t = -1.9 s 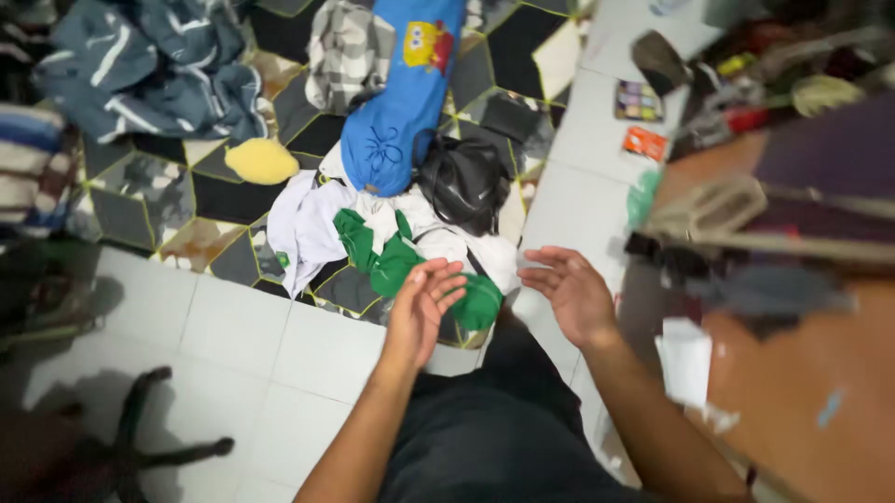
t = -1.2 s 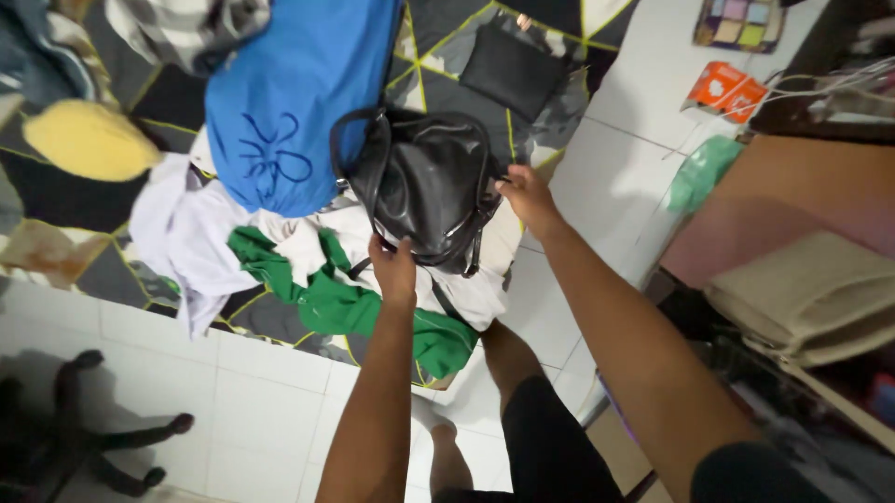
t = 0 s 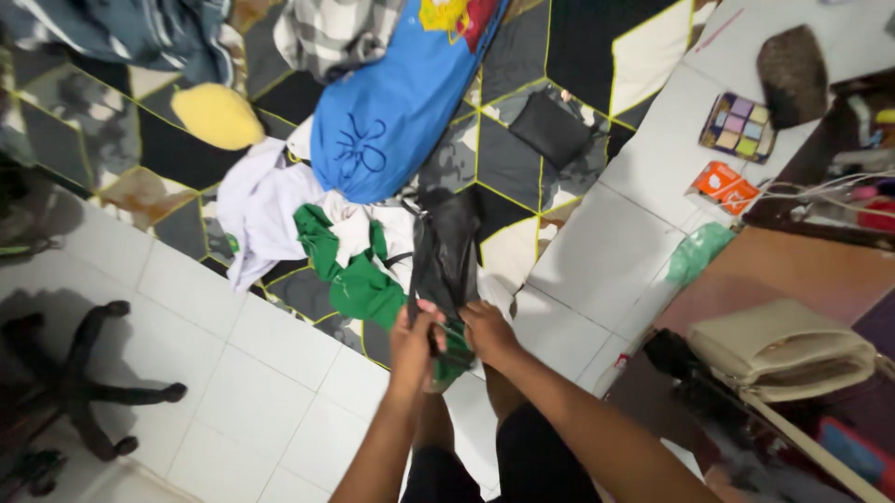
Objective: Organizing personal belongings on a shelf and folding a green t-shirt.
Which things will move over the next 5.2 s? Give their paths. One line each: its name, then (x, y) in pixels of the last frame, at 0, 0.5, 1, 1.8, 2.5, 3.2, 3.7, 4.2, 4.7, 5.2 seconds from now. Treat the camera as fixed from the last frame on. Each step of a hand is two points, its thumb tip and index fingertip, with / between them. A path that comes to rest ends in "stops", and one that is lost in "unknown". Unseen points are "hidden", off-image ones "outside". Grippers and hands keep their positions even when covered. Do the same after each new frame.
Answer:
black leather handbag: (446, 256) (438, 309) (541, 452) outside (862, 477) (856, 426) (799, 400) (758, 374) stops
left hand: (431, 309)/(427, 307) (474, 435)/(487, 395) outside outside outside outside outside outside outside outside
right hand: (469, 328)/(462, 314) (474, 398)/(457, 374) outside outside outside outside outside outside outside outside/(878, 221)

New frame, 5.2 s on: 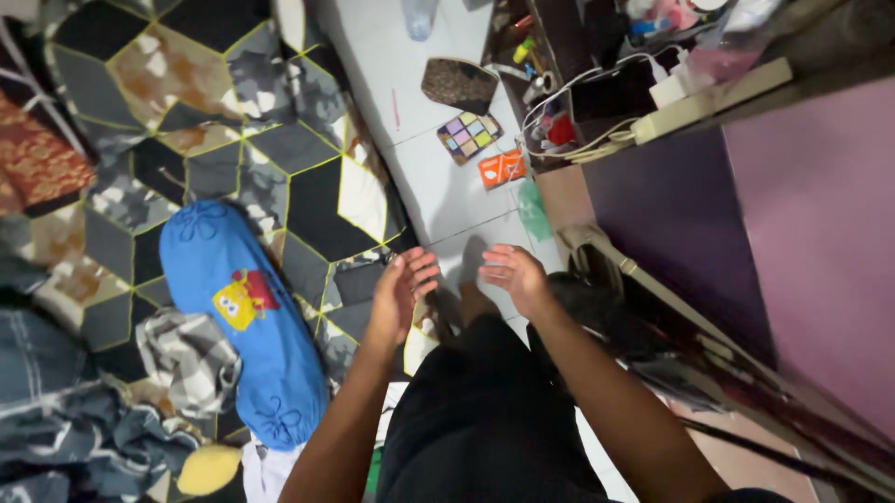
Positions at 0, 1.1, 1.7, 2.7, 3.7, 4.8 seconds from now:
orange and white cardboard box: (502, 168) (502, 168) (475, 189) (453, 184) (452, 171) (379, 115)
green plastic packet: (533, 210) (533, 210) (533, 210) (533, 210) (516, 201) (426, 119)
left hand: (398, 262)/(421, 252) (478, 179)/(473, 162) (476, 205)/(460, 190) (459, 201)/(441, 192) (458, 187)/(438, 179) (404, 151)/(370, 134)
right hand: (517, 249)/(497, 249) (496, 192)/(496, 198) (476, 211)/(482, 211) (483, 191)/(484, 189) (514, 204)/(522, 199) (422, 116)/(424, 108)

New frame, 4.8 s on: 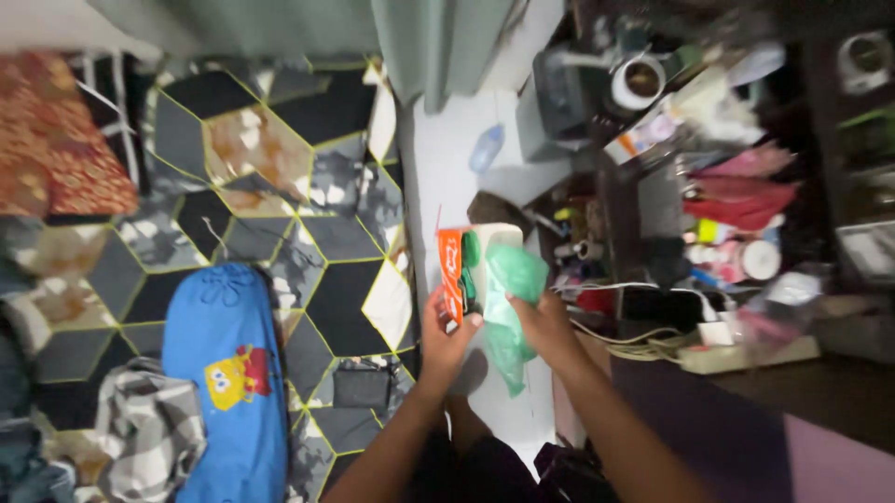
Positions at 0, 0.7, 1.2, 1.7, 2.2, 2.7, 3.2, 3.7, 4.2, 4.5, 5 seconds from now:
orange and white cardboard box: (459, 272) (543, 320) (580, 292) (527, 185) (569, 161) (613, 135) (645, 132) (637, 130) (626, 130) (641, 131) (720, 173)
green plastic packet: (512, 305) (615, 361) (671, 339) (565, 263) (588, 232) (709, 151) (722, 122) (699, 119) (690, 115) (690, 131) (748, 189)
left hand: (479, 319)/(446, 287) (547, 379)/(510, 325) (579, 365)/(543, 319) (531, 260)/(503, 220) (558, 240)/(536, 191) (592, 215)/(573, 160) (622, 209)/(593, 149) (630, 200)/(590, 153) (617, 202)/(583, 158) (632, 206)/(594, 158) (677, 253)/(647, 177)
right hand: (507, 298)/(508, 287) (607, 338)/(608, 303) (661, 326)/(684, 293) (578, 275)/(573, 247) (593, 238)/(624, 210) (679, 154)/(712, 134) (670, 132)/(736, 85) (665, 155)/(688, 127) (645, 161)/(663, 141) (684, 170)/(699, 148) (737, 215)/(768, 193)

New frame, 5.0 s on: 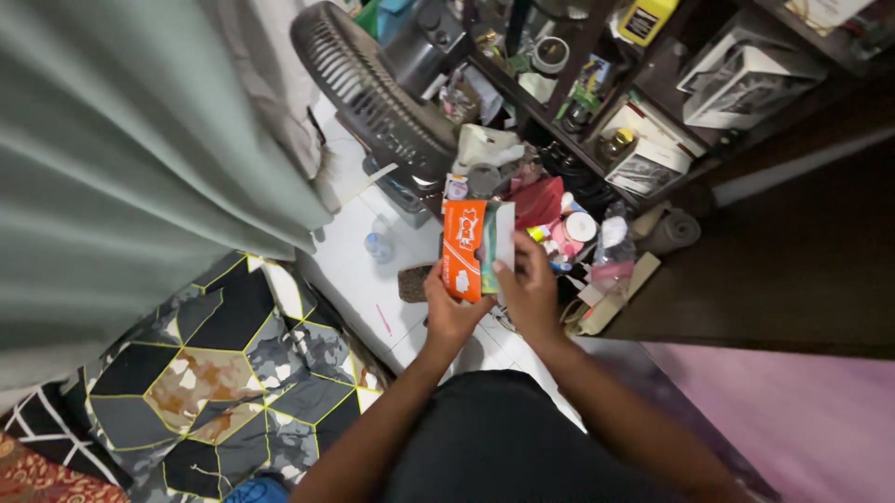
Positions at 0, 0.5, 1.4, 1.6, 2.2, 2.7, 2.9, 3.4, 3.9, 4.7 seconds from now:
orange and white cardboard box: (470, 249) (479, 257) (471, 260) (468, 256) (490, 229) (497, 152) (403, 85) outside outside outside
left hand: (495, 295)/(447, 258) (507, 313)/(456, 265) (488, 302)/(453, 274) (491, 299)/(449, 256) (485, 264)/(469, 243) (438, 160)/(433, 99) (346, 102)/(382, 53) (206, 7)/outside (212, 3)/outside outside
right hand: (496, 265)/(504, 240) (496, 263)/(519, 242) (502, 260)/(508, 260) (494, 261)/(498, 254) (524, 238)/(525, 213) (547, 164)/(545, 124) (432, 59)/(419, 14) outside outside outside

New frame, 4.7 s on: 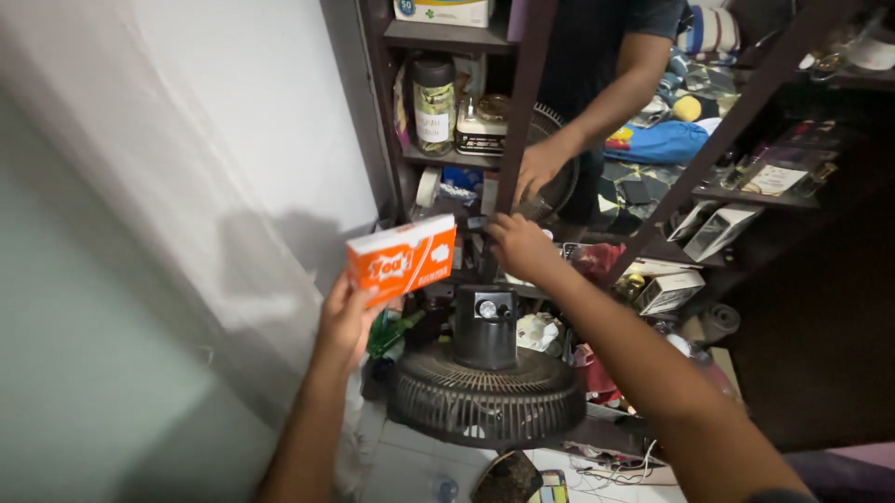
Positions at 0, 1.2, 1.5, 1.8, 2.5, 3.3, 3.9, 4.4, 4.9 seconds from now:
orange and white cardboard box: (403, 261) (399, 232) (379, 230) (402, 245) (393, 280) (389, 306) (393, 305) (398, 301) (424, 227)
dark-framed mirror cabinet door: (629, 126) (615, 141) (608, 124) stops
left hand: (372, 288)/(370, 259) (376, 266)/(369, 246) (360, 266)/(351, 247) (385, 274)/(376, 254) (371, 307)/(367, 286) (367, 338)/(360, 315) (371, 337)/(367, 315) (375, 331)/(370, 308) (417, 246)/(411, 225)
right hand: (495, 251)/(490, 229) (500, 267)/(496, 249) (514, 274)/(511, 257) (530, 284)/(527, 269) (473, 238)/(475, 237) (456, 200)/(455, 195) (462, 200)/(462, 185) (464, 206)/(466, 202) (439, 227)/(424, 198)

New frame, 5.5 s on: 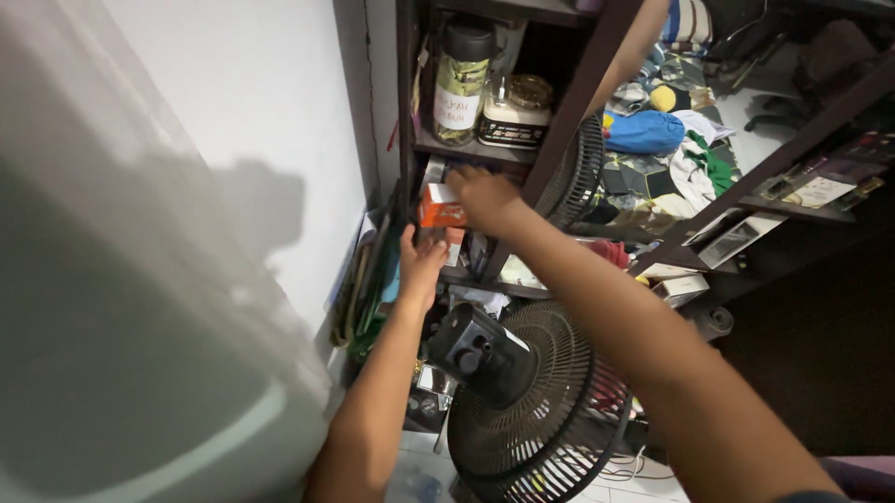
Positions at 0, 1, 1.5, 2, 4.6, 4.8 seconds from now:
orange and white cardboard box: (443, 207) (446, 204) (464, 205) (461, 206) hidden hidden
dark-framed mirror cabinet door: (664, 126) (664, 126) (665, 148) (648, 160) hidden hidden
left hand: (441, 245)/(414, 225) (454, 242)/(443, 218) (442, 234)/(425, 211) (448, 240)/(421, 214) outside outside
right hand: (449, 222)/(450, 178) (468, 213)/(464, 197) (541, 250)/(541, 235) (611, 290)/(616, 277) outside outside

